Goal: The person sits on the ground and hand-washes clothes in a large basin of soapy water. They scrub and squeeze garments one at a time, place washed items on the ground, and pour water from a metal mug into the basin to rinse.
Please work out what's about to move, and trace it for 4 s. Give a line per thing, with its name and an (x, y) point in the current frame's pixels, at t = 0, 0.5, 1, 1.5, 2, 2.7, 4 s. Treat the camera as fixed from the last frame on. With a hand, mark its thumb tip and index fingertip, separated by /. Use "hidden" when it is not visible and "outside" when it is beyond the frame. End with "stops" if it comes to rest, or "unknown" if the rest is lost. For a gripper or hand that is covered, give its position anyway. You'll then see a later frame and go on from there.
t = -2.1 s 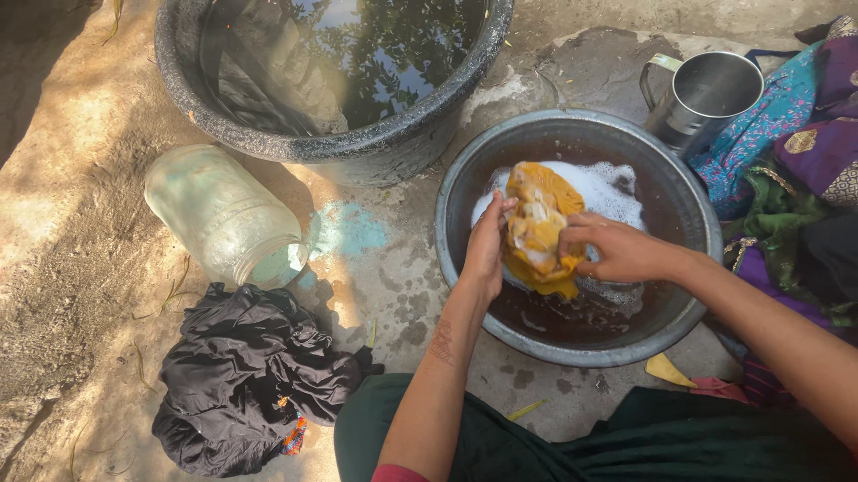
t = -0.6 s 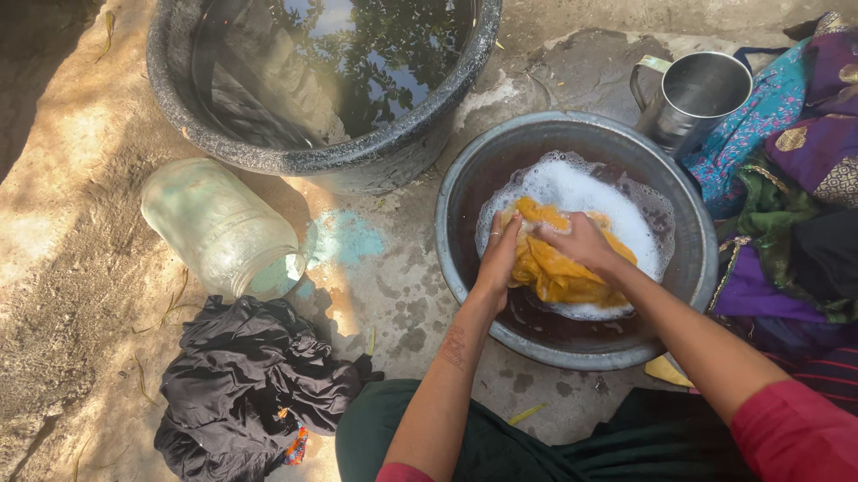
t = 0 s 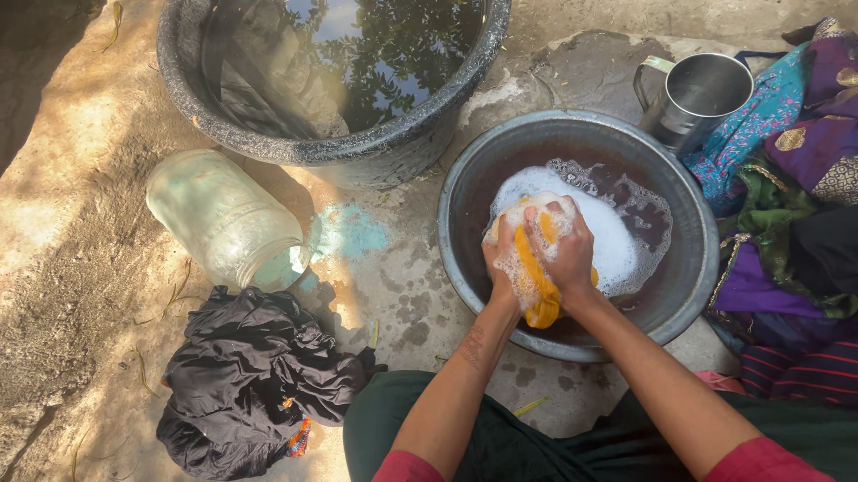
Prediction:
orange-yellow garment: (539, 261) (597, 214) (524, 178) (542, 190) (513, 178) (289, 362) (337, 387)
left hand: (506, 214)/(529, 212) (605, 257)/(538, 183) (548, 216)/(525, 180) (574, 239)/(504, 197) (530, 233)/(440, 195) (298, 429)/(287, 433) (414, 299)/(334, 281)
right hand: (523, 221)/(541, 215) (630, 165)/(610, 152) (589, 222)/(543, 220) (569, 215)/(542, 216) (541, 181)/(505, 181) (309, 391)/(287, 335) (445, 275)/(427, 216)

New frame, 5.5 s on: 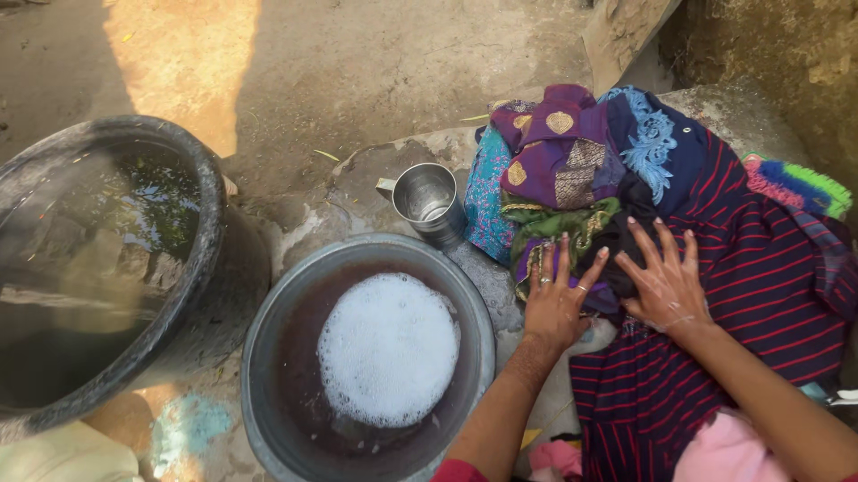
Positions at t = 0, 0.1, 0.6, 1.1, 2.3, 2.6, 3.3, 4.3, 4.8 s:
pink garment: (731, 453) (731, 453) (731, 453) (731, 453) (810, 305) (737, 226) (634, 201) (571, 173) (571, 173)
navy garment with red stripes: (731, 301) (731, 301) (731, 301) (731, 301) (714, 332) (688, 301) (580, 306) (554, 292) (554, 292)
peach garment: hidden hidden hidden outside outside outside (844, 292) outside outside
left hand: (590, 322)/(607, 252) (590, 312)/(627, 258) (603, 321)/(631, 266) (685, 395)/(729, 313) (768, 334)/(764, 296) (755, 307)/(704, 254) (682, 303)/(639, 242) outside (801, 430)/outside
right hand: (629, 305)/(617, 257) (636, 308)/(633, 263) (635, 294)/(643, 252) (663, 392)/(660, 302) (834, 318)/outside (808, 202)/(799, 175) (684, 211)/(688, 156) outside/(851, 453) (840, 341)/outside

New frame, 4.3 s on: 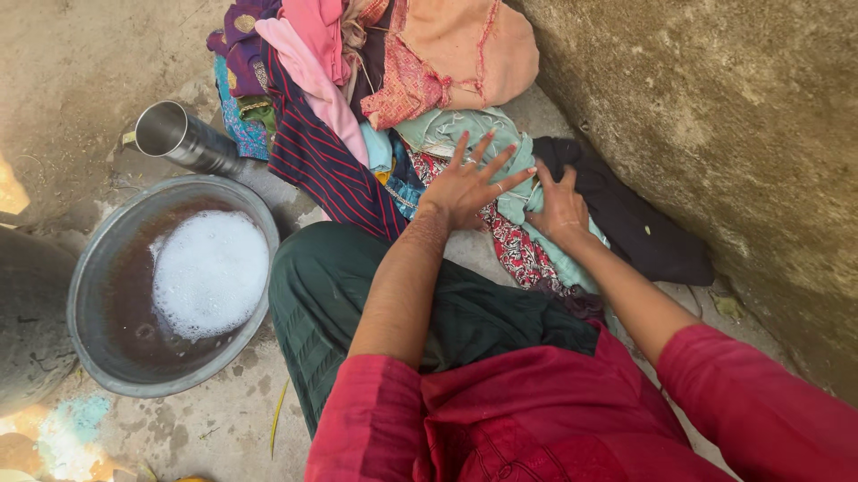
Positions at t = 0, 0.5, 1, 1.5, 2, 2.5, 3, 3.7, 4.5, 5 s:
mint green cloth: (516, 181) (454, 133) outside outside outside outside outside outside (86, 216) (161, 216)
black garment: (630, 214) (502, 157) (342, 86) (366, 98) (306, 68) stops
yellow garment with black trim: hidden hidden outside outside (333, 76) stops
red floral print garment: (516, 248) (435, 189) outside outside outside outside stops
teal tie-dye garment: (402, 187) (402, 187) outside (223, 3) (211, 4) (206, 24) stops
left hand: (478, 230)/(534, 170) (434, 142)/(451, 53) (348, 23)/outside (377, 38)/outside (375, 60)/(349, 17) (306, 75)/(260, 27) (345, 144)/(314, 102) (328, 126)/(288, 75) (95, 218)/(94, 203) (164, 250)/(72, 243)
right hand: (523, 218)/(535, 161) (455, 80)/(454, 55) outside outside outside (342, 33)/outside (350, 28)/outside outside (155, 162)/(98, 113) (112, 173)/(102, 171)

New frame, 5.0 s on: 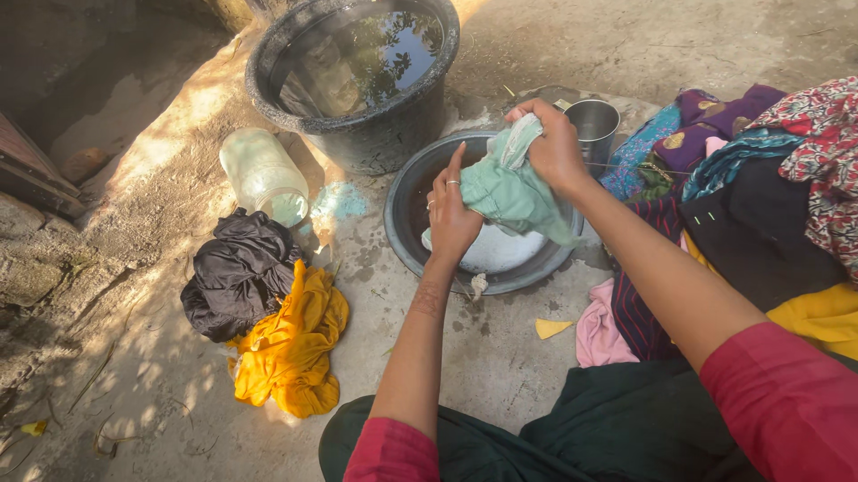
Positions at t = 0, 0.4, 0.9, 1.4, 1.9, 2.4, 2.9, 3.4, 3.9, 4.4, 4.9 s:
mint green cloth: (513, 187) (487, 236) (524, 272) (542, 313) (507, 295) (553, 291) (525, 277) (496, 301) (511, 279) (510, 274) (506, 299)
grey wash basin: (483, 214) (476, 208) (500, 246) (510, 274) stops
left hand: (485, 199)/(458, 146) (486, 317)/(483, 262) (525, 344)/(523, 313) (592, 296)/(567, 223) (503, 227)/(512, 227) (526, 206)/(534, 205) (477, 288)/(465, 248) (453, 310)/(446, 274) (447, 310)/(449, 272) (452, 306)/(455, 272) (457, 301)/(455, 270)
right hand: (518, 128)/(516, 120) (534, 264)/(528, 238) (568, 296)/(565, 276) (574, 278)/(563, 256) (678, 170)/(675, 172) (508, 182)/(490, 178) (509, 332)/(502, 289) (502, 282)/(493, 282) (484, 307)/(487, 285) (491, 282)/(494, 251) (503, 261)/(514, 236)

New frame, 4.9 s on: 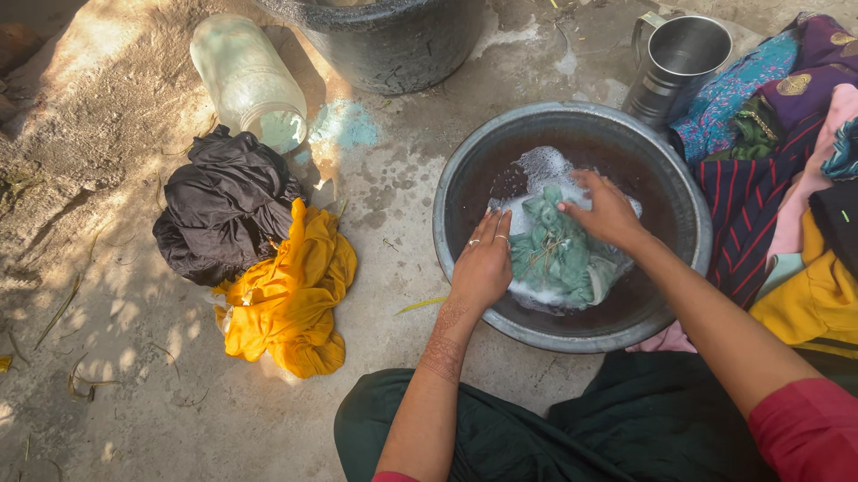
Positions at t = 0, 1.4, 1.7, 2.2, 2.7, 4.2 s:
mint green cloth: (556, 250) (531, 234) (527, 252) (517, 236) (524, 238) (273, 252)
left hand: (504, 249)/(505, 214) (504, 208)/(543, 204) (513, 223)/(538, 221) (496, 214)/(545, 209) (510, 219)/(538, 216) (540, 232)/(528, 186)
right hand: (557, 206)/(569, 178) (517, 242)/(524, 201) (518, 239)/(526, 232) (502, 240)/(502, 219) (514, 216)/(521, 220) (604, 221)/(602, 169)

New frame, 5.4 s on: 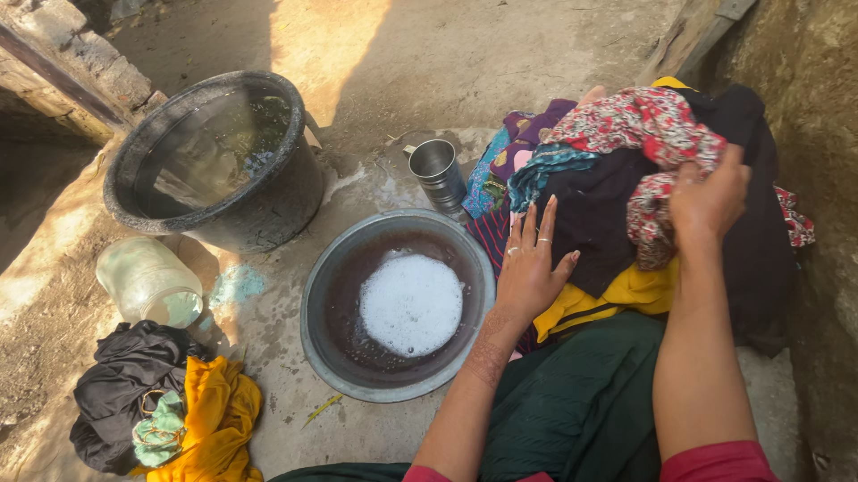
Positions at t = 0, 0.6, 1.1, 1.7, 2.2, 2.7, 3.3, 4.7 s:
black garment: (597, 214) (675, 150) (555, 154) (434, 257) (350, 302) (377, 303) (426, 323) (437, 305)
yellow garment with black trim: (603, 297) (603, 297) (603, 297) (603, 297) (543, 317) (539, 254) (529, 280) (574, 273)
red floral print garment: (650, 147) (577, 191) (577, 191) (577, 191) (577, 191) (562, 181) (616, 185) (616, 185)
left hand: (577, 256)/(551, 197) (548, 225)/(531, 179) (508, 201)/(489, 172) (387, 272)/(367, 234) (284, 307)/(312, 282) (287, 296)/(313, 273) (474, 334)/(452, 288) (381, 397)/(350, 338)
right hand: (684, 163)/(719, 150) (663, 169)/(690, 164) (495, 203)/(491, 171) (493, 196)/(477, 164) (502, 295)/(460, 243) (563, 181)/(569, 146) (524, 223)/(504, 199) (445, 285)/(466, 260)

